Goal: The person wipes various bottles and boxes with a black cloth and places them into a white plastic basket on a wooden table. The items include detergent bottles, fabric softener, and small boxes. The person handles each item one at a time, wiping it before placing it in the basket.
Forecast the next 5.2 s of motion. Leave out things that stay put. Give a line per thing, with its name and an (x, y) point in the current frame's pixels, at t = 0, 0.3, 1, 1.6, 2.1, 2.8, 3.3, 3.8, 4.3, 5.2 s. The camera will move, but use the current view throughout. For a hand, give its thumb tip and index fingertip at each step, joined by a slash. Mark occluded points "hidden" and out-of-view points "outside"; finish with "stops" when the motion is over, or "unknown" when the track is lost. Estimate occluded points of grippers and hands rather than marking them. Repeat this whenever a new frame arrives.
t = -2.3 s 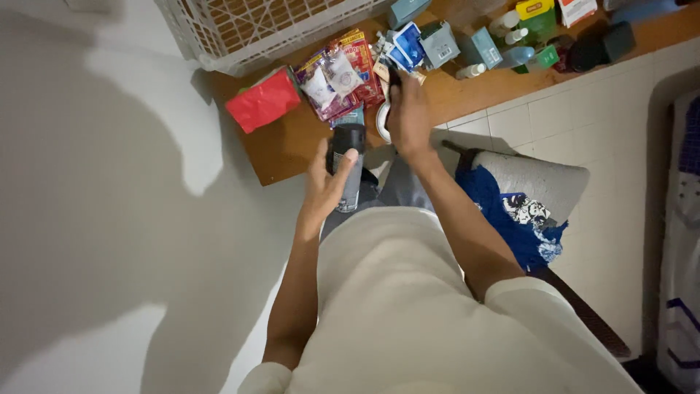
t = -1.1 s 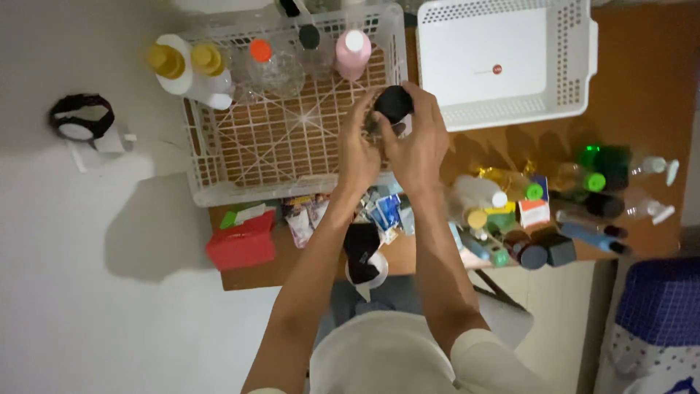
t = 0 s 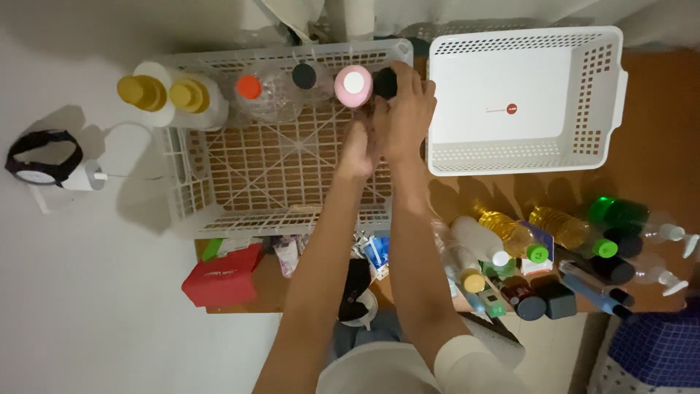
grey bottle with black cap: (382, 92) (382, 81) (371, 65) (371, 65) hidden hidden hidden hidden hidden hidden
black cloth: (357, 289) (357, 289) (357, 289) (357, 289) (357, 289) (336, 286) (339, 275) (284, 348) (255, 388) (293, 347)
clear bottle with yellow cap: (456, 258) (456, 258) (456, 258) (468, 267) (463, 332) (248, 360) (248, 351) (276, 387) (258, 376) outside
left hand: (367, 106)/(377, 95) (366, 107)/(379, 96) (336, 228)/(342, 206) (417, 293)/(426, 272) (410, 348)/(407, 318) outside/(226, 372) outside/(228, 357) outside/(251, 377) outside/(248, 371) outside
right hand: (382, 103)/(392, 64) (384, 108)/(398, 66) (344, 304)/(343, 295) (481, 297)/(497, 277) (468, 383)/(483, 372) (313, 353)/(320, 326) (333, 319)/(329, 317) outside outside outside/(269, 388)

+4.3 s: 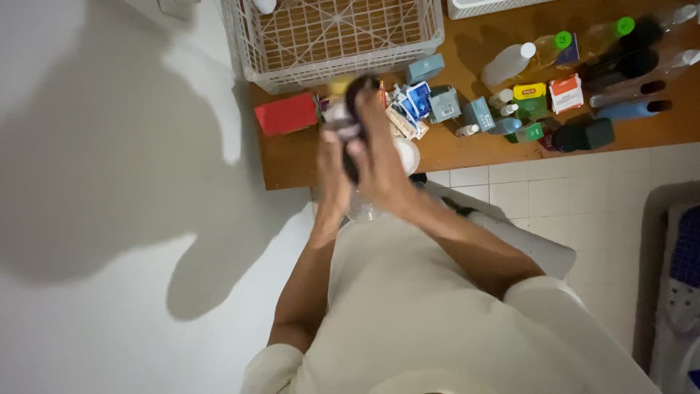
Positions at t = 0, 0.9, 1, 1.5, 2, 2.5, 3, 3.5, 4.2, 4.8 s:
black cloth: (357, 126) (370, 150) (376, 158) (371, 108) (388, 113) (350, 121) (360, 140) (363, 130) (330, 132) (402, 161)
clear bottle with yellow cap: (350, 148) (322, 134) (297, 127) (371, 150) (382, 176) (334, 114) (311, 110) (331, 109) (301, 118) (351, 131)
left hand: (323, 135)/(348, 120) (318, 160)/(277, 126) (304, 154)/(264, 122) (333, 131)/(366, 112) (353, 133)/(399, 138) (318, 123)/(345, 98) (319, 103)/(306, 91) (333, 122)/(300, 106) (295, 126)/(309, 102) (361, 147)/(320, 126)
right hand: (351, 142)/(356, 101) (378, 143)/(364, 141) (380, 144)/(370, 143) (369, 94)/(367, 61) (380, 88)/(384, 73) (349, 149)/(356, 98) (364, 144)/(367, 112) (377, 137)/(376, 102) (336, 160)/(330, 122) (419, 138)/(415, 140)

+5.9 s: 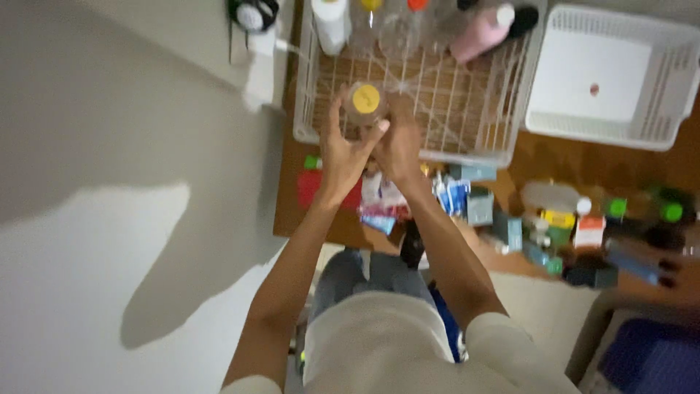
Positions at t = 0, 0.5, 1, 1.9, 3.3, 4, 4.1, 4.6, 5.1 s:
black cloth: (412, 245) (412, 245) (412, 245) (412, 245) hidden (437, 235) (442, 253) (449, 252) (418, 250)
clear bottle with yellow cap: (365, 108) (344, 63) (340, 56) (365, 86) stops
frosted bottle with white cap: (553, 198) (553, 198) (553, 198) (553, 198) (489, 253) (380, 241) (382, 242) (413, 267) (385, 211)
left hand: (385, 128)/(344, 91) (362, 92)/(329, 71) (362, 101)/(333, 78) (515, 253)/(519, 236) (535, 316)/(546, 268) (420, 289)/(396, 258) (414, 282)/(394, 253) (435, 289)/(437, 259) (400, 262)/(427, 240)
right hand: (362, 127)/(381, 95) (334, 76)/(354, 47) (328, 70)/(350, 38) (575, 258)/(593, 244) (579, 329)/(607, 313) (444, 262)/(447, 253) (457, 275)/(464, 267) (472, 287)/(479, 279) (445, 345)/(457, 308)

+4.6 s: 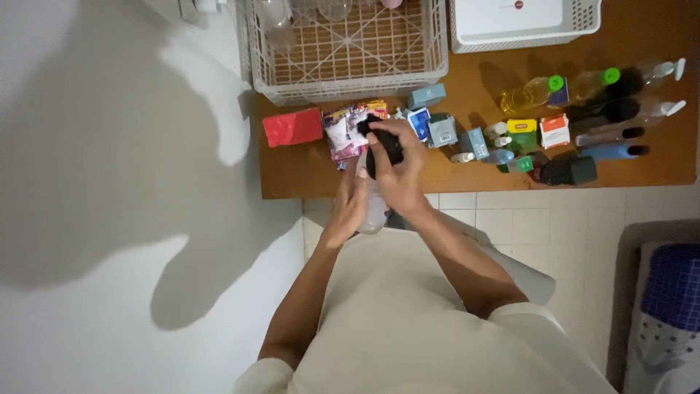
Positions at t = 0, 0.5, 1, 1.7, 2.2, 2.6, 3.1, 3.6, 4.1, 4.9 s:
black cloth: (382, 146) (342, 140) (359, 156) (373, 117) (362, 152) (345, 163) (377, 142) (344, 146) (388, 182) hidden
frosted bottle with white cap: (372, 188) (327, 136) (308, 139) (372, 176) (341, 138) (297, 141) (366, 184) (313, 129) (330, 156) (362, 89)
left hand: (360, 167)/(366, 150) (309, 137)/(342, 123) (299, 143)/(292, 121) (352, 147)/(384, 157) (325, 140)/(344, 123) (273, 142)/(304, 120) (344, 160)/(367, 146) (322, 142)/(342, 124) (353, 155)/(317, 138) (375, 77)/(339, 46)
right hand: (373, 137)/(375, 127) (340, 175)/(338, 134) (362, 167)/(366, 137) (370, 116)/(367, 109) (358, 168)/(377, 116) (351, 192)/(350, 156) (381, 151)/(395, 109) (349, 173)/(348, 133) (396, 178)/(397, 166) (350, 91)/(370, 44)

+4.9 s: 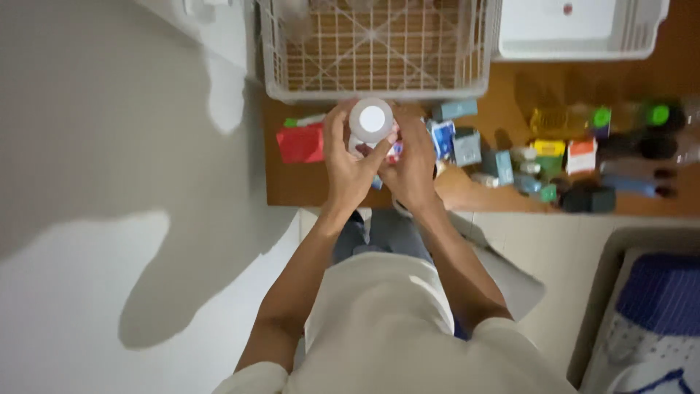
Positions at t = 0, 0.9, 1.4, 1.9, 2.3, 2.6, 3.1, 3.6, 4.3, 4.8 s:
black cloth: hidden (415, 189) (415, 189) (415, 189) (415, 189) (415, 189) (415, 189) (415, 189) (404, 194) (373, 202)
frosted bottle with white cap: (371, 125) (333, 28) (330, 22) (324, 25) stops
yellow bottle with green cap: (567, 120) (567, 120) (567, 120) (567, 120) (567, 120) (567, 120) (566, 129) (402, 163) (355, 181) (359, 183)
left hand: (391, 138)/(354, 104) (335, 28)/(302, 16) (333, 45)/(298, 28) (397, 121)/(390, 97) (518, 155)/(521, 137) (574, 158)/(577, 138) (542, 158)/(547, 127) (453, 192)/(427, 158) (369, 190)/(351, 164) (353, 191)/(370, 165)
right hand: (362, 148)/(390, 106) (324, 22)/outside (320, 22)/outside (425, 107)/(436, 92) (606, 143)/(623, 137) (615, 133)/(649, 118) (609, 139)/(628, 129) (459, 189)/(475, 156) (412, 201)/(418, 194) (376, 218)/(386, 186)

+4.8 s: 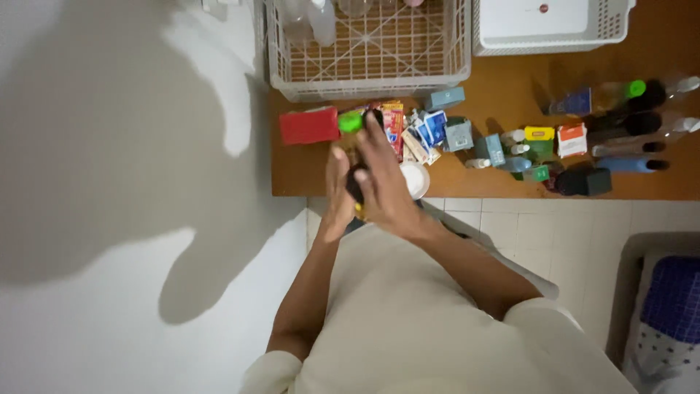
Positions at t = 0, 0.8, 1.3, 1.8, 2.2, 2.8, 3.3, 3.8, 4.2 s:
black cloth: (361, 164) (372, 169) (378, 127) (364, 152) (380, 167) (373, 118) (374, 182) (385, 134) (387, 167)
yellow bottle with green cap: (353, 162) (335, 150) (379, 181) (336, 127) (338, 151) (373, 180) (315, 145) (372, 191) (334, 144)
left hand: (340, 150)/(358, 132) (328, 158)/(300, 132) (353, 135)/(386, 133) (330, 140)/(352, 117) (362, 151)/(315, 124) (369, 162)/(372, 137) (327, 139)/(276, 123) (364, 151)/(379, 147) (335, 134)/(346, 118)
right hand: (360, 167)/(366, 131) (379, 164)/(367, 152) (376, 122)/(377, 91) (360, 177)/(362, 138) (383, 154)/(367, 155) (369, 104)/(365, 85) (377, 173)/(366, 167) (379, 122)/(374, 112) (391, 196)/(380, 166)

